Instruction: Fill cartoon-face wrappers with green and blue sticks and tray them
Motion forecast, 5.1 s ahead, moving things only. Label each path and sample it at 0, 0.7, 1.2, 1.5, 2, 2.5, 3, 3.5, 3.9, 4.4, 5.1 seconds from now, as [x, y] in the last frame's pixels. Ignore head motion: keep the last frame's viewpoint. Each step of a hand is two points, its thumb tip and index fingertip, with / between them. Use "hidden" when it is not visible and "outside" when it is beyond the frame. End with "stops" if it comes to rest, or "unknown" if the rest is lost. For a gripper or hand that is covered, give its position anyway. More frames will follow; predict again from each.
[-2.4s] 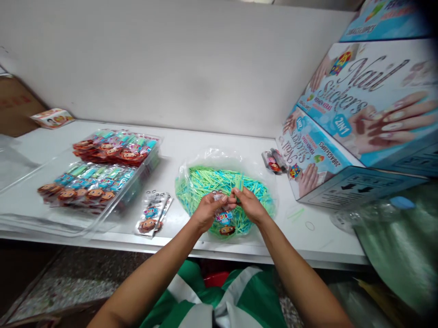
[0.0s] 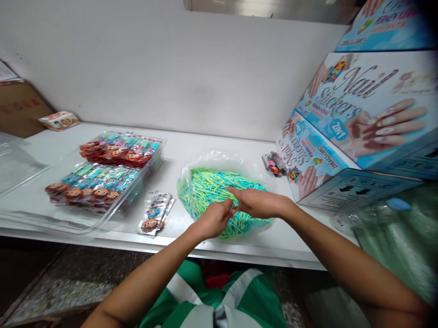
cartoon-face wrapper: [231, 209] [222, 231] [223, 231] [223, 231] [223, 232] [224, 231] [224, 233] [223, 233] [224, 235] stops
bunch of green and blue sticks: [233, 205] [223, 198] [224, 200] [225, 200] [225, 200] [225, 200] [225, 201] [225, 200] [226, 202] stops
right hand: [239, 209]/[227, 194] [229, 199]/[230, 203] [231, 198]/[230, 200] [233, 199]/[231, 200] [229, 201]/[229, 203] [233, 201]/[229, 202] [234, 200]/[228, 200] [235, 197]/[235, 201] [231, 200]/[231, 203] stops

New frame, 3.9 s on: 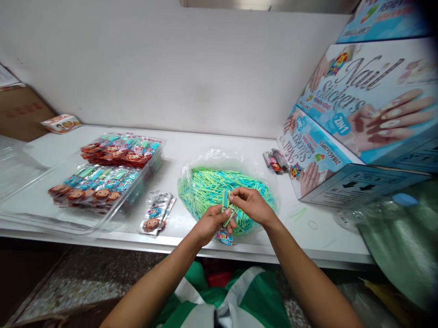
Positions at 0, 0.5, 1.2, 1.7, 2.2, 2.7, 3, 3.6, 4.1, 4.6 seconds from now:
cartoon-face wrapper: [224, 234] [225, 235] [225, 235] [226, 235] [224, 236] [222, 236] [220, 233] [212, 212] [213, 201] [143, 169]
bunch of green and blue sticks: [226, 200] [226, 201] [228, 202] [228, 204] [228, 206] [227, 213] [228, 215] [213, 197] [216, 196] [145, 159]
left hand: [232, 210]/[234, 218] [233, 210]/[234, 218] [233, 211]/[235, 219] [234, 212]/[238, 216] [233, 212]/[236, 219] [235, 216]/[233, 227] [232, 214]/[233, 221] [217, 197]/[219, 195] [219, 206]/[218, 188] [145, 172]/[142, 165]
right hand: [231, 198]/[231, 202] [230, 198]/[230, 200] [232, 199]/[232, 199] [238, 203]/[231, 202] [231, 200]/[228, 201] [232, 203]/[231, 205] [236, 185]/[236, 189] [224, 199]/[223, 200] [226, 197]/[223, 199] [231, 188]/[229, 189]

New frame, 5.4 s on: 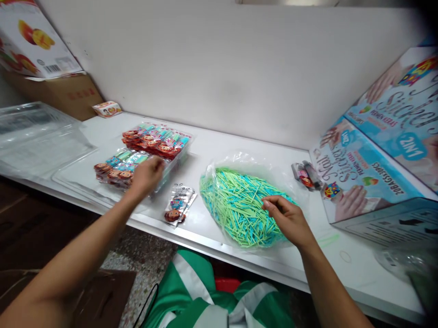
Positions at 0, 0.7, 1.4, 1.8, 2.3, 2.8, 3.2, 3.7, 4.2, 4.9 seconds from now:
cartoon-face wrapper: [177, 204] [209, 211] [232, 233] [230, 232] [245, 228] [252, 224] [247, 213] [244, 221] [245, 210] [252, 213]
bunch of green and blue sticks: hidden hidden hidden hidden [268, 191] [268, 196] [255, 202] [263, 201] [262, 202] [255, 210]
left hand: [164, 167]/[160, 166] [206, 196]/[203, 196] [236, 211]/[234, 212] [233, 208]/[231, 210] [248, 202]/[247, 205] [258, 202]/[256, 202] [256, 196]/[253, 196] [258, 209]/[252, 209] [251, 209]/[249, 211] [254, 216]/[252, 215]
right hand: [266, 204]/[262, 202] [249, 213]/[246, 209] [246, 213]/[247, 205] [253, 196]/[252, 196] [265, 186]/[261, 186] [264, 198]/[260, 204] [259, 210]/[259, 213] [265, 210]/[268, 212] [265, 211]/[269, 214] [267, 218]/[258, 208]

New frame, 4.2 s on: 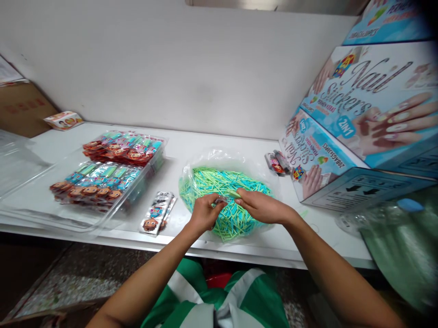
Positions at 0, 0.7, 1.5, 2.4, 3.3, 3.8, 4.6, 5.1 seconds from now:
cartoon-face wrapper: [218, 205] [226, 207] [221, 231] [220, 235] stops
bunch of green and blue sticks: [233, 194] [230, 203] [226, 197] [227, 199] [228, 200] [228, 203] stops
left hand: [225, 203]/[224, 206] [229, 209]/[228, 209] [230, 206]/[230, 210] [232, 208]/[233, 213] [232, 210]/[233, 216] stops
right hand: [236, 202]/[241, 205] [241, 209]/[233, 201] [232, 198]/[231, 201] [232, 197]/[233, 201] [235, 199]/[232, 200] [232, 198]/[232, 202] stops

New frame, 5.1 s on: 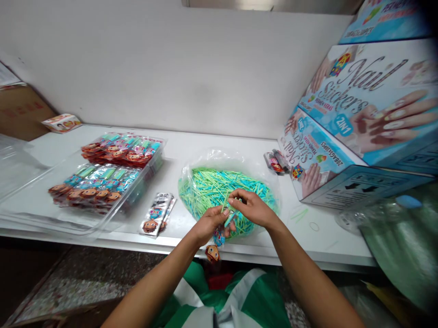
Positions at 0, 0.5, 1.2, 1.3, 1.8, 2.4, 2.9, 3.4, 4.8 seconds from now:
cartoon-face wrapper: [218, 237] [217, 233] [217, 211] [217, 205] [195, 195] [90, 179] hidden hidden hidden
cartoon-face wrapper: [155, 213] [155, 213] [155, 213] [155, 213] [155, 213] [155, 213] [155, 213] [156, 213] [213, 229]
bunch of green and blue sticks: [227, 206] [227, 215] [219, 200] [220, 199] [197, 186] hidden hidden hidden hidden
left hand: [231, 211]/[234, 217] [232, 212]/[232, 219] [223, 205]/[222, 192] [225, 212]/[223, 192] [202, 199]/[202, 195] [104, 179]/[89, 171] [131, 175]/[129, 173] [158, 201]/[152, 201] [219, 209]/[216, 212]
right hand: [231, 201]/[229, 203] [239, 181]/[234, 182] [230, 196]/[229, 200] [232, 194]/[231, 198] [231, 191]/[231, 194] [237, 193]/[238, 195] [237, 195]/[235, 195] [243, 201]/[241, 204] [241, 194]/[243, 195]

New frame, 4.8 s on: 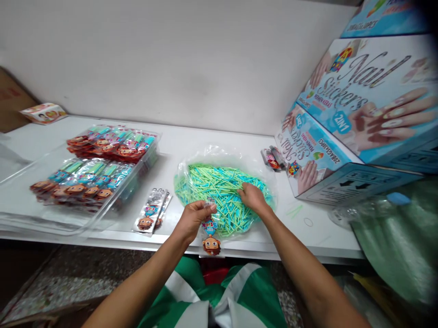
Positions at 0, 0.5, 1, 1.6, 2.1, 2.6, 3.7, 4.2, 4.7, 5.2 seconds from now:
cartoon-face wrapper: [210, 228] [211, 223] [223, 223] [213, 218] [230, 225] [214, 215] [216, 205] [217, 206] [217, 206] [226, 211]
bunch of green and blue sticks: hidden [242, 191] [238, 196] [248, 188] [240, 195] hidden [232, 199] [231, 201] [231, 202] [230, 206]
left hand: [216, 206]/[213, 210] [216, 201]/[216, 204] [227, 203]/[228, 205] [217, 200]/[218, 202] [234, 207]/[235, 207] [227, 203]/[225, 203] [225, 206]/[221, 209] [224, 207]/[222, 210] [225, 207]/[222, 210] [232, 214]/[230, 216]
right hand: [238, 190]/[240, 192] [241, 180]/[240, 183] [238, 188]/[233, 194] [245, 186]/[247, 188] [240, 186]/[237, 190] unknown

